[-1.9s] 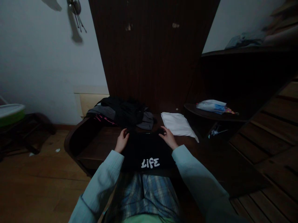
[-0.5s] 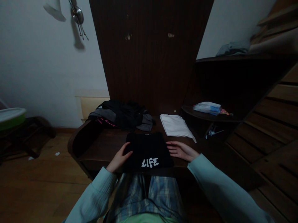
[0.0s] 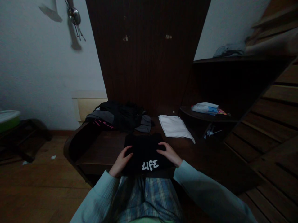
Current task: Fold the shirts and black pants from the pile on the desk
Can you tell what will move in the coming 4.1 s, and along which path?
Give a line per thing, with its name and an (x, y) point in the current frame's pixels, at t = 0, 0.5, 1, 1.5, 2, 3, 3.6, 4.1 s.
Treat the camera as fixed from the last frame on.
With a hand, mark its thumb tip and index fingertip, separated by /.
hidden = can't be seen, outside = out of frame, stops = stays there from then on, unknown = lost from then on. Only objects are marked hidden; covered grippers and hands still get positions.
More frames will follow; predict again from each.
folded black shirt with white LIFE lettering: (146, 154) (167, 136) (178, 119) (180, 123) (174, 123) stops
black T-shirt with large gray print: (122, 114) (122, 114) (122, 114) (122, 114) (122, 114) (122, 114) (121, 117) (124, 125)
left hand: (132, 152)/(132, 145) (150, 135)/(150, 128) (168, 120)/(170, 112) (174, 133)/(174, 127) (169, 132)/(170, 132) (133, 128)/(133, 123) (121, 126)/(123, 123) (142, 142)/(144, 140)
right hand: (157, 149)/(157, 144) (174, 131)/(172, 122) (188, 116)/(188, 110) (188, 125)/(186, 124) (178, 125)/(179, 124) (161, 129)/(159, 125) (150, 133)/(151, 128) (146, 137)/(145, 133)

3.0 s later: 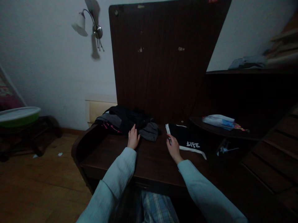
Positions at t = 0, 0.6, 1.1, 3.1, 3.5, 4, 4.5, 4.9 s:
black T-shirt with large gray print: (129, 119) (129, 123) (131, 131) (139, 138) (150, 144) (143, 142) (145, 142) (142, 139)
left hand: (139, 135)/(140, 130) (127, 132)/(130, 129) (148, 151)/(149, 149) unknown
right hand: (168, 140)/(166, 135) (157, 143)/(158, 137) (152, 147)/(151, 142) (159, 141)/(157, 145) (176, 135)/(173, 136) (165, 138)/(161, 139) (169, 139)/(168, 138) (157, 147)/(158, 144)

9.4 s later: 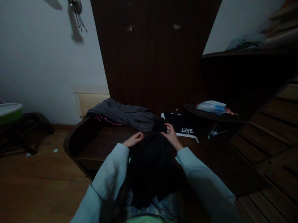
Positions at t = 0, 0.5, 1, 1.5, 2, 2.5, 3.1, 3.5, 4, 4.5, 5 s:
black T-shirt with large gray print: (152, 163) (151, 159) (152, 163) (150, 160) (148, 163) (149, 163) (149, 142) (148, 150) (149, 149) stops
left hand: (144, 138)/(143, 139) (117, 125)/(116, 124) (130, 136)/(132, 132) (112, 131)/(115, 127) (124, 130)/(123, 131) (119, 134)/(117, 132) (127, 110)/(119, 103) (130, 124)/(126, 117) (117, 131)/(113, 126) (121, 137)/(118, 140) (116, 139)/(112, 138)
right hand: (161, 133)/(164, 126) (176, 126)/(179, 126) (164, 131)/(164, 132) (184, 127)/(186, 123) (163, 134)/(162, 133) (167, 131)/(167, 132) (164, 106)/(169, 100) (155, 125)/(159, 120) (178, 128)/(178, 125) (176, 132)/(173, 137) (181, 142)/(180, 143)

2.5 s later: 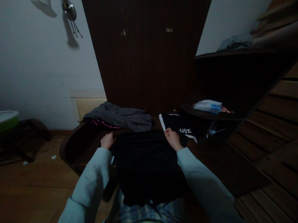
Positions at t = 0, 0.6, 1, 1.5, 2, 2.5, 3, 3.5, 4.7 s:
black T-shirt with large gray print: (148, 165) (147, 144) (146, 152) (147, 151) (148, 153) (148, 153) (147, 153) (147, 155) (143, 154)
left hand: (117, 137)/(114, 136) (123, 113)/(115, 106) (128, 127)/(123, 119) (114, 134)/(111, 130) (119, 140)/(116, 144) (113, 143)/(110, 141) (109, 153)/(109, 141) (107, 152)/(109, 146) (109, 131)/(108, 132)
right hand: (165, 132)/(164, 133) (160, 107)/(165, 101) (153, 127)/(156, 121) (176, 128)/(175, 125) (173, 133)/(171, 137) (179, 143)/(178, 144) (180, 148)/(179, 148) (181, 149)/(179, 148) (141, 134)/(140, 135)

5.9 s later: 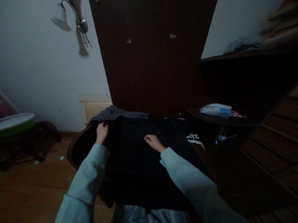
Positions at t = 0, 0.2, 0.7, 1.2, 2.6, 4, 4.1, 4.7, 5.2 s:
black T-shirt with large gray print: (147, 159) (148, 160) (150, 161) (149, 162) (146, 161) (150, 167) (150, 166) (153, 166) (158, 161)
right hand: (146, 140)/(144, 141) (146, 140)/(144, 141) (146, 140)/(144, 141) (146, 140)/(144, 141) (127, 142)/(124, 133) (143, 130)/(141, 129) (143, 130)/(141, 129) (141, 129)/(140, 128) (145, 128)/(144, 127)

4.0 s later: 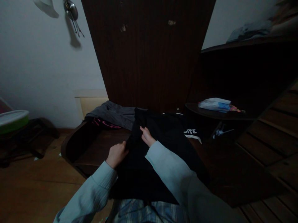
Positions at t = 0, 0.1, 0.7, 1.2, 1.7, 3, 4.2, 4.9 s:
black T-shirt with large gray print: (147, 162) (147, 161) (151, 161) (155, 156) (155, 156) (154, 155) (157, 159) (153, 157)
left hand: (126, 150)/(126, 147) (125, 153)/(123, 150) (140, 166)/(144, 162) (144, 180)/(152, 167) (142, 163)/(145, 158) (148, 184)/(155, 162) (155, 179)/(156, 162) (147, 130)/(149, 131)
right hand: (140, 126)/(138, 124) (140, 126)/(138, 124) (138, 125)/(137, 124) (143, 124)/(142, 123) (145, 124)/(146, 122) (142, 119)/(140, 112) (138, 138)/(138, 131) (140, 139)/(138, 132)

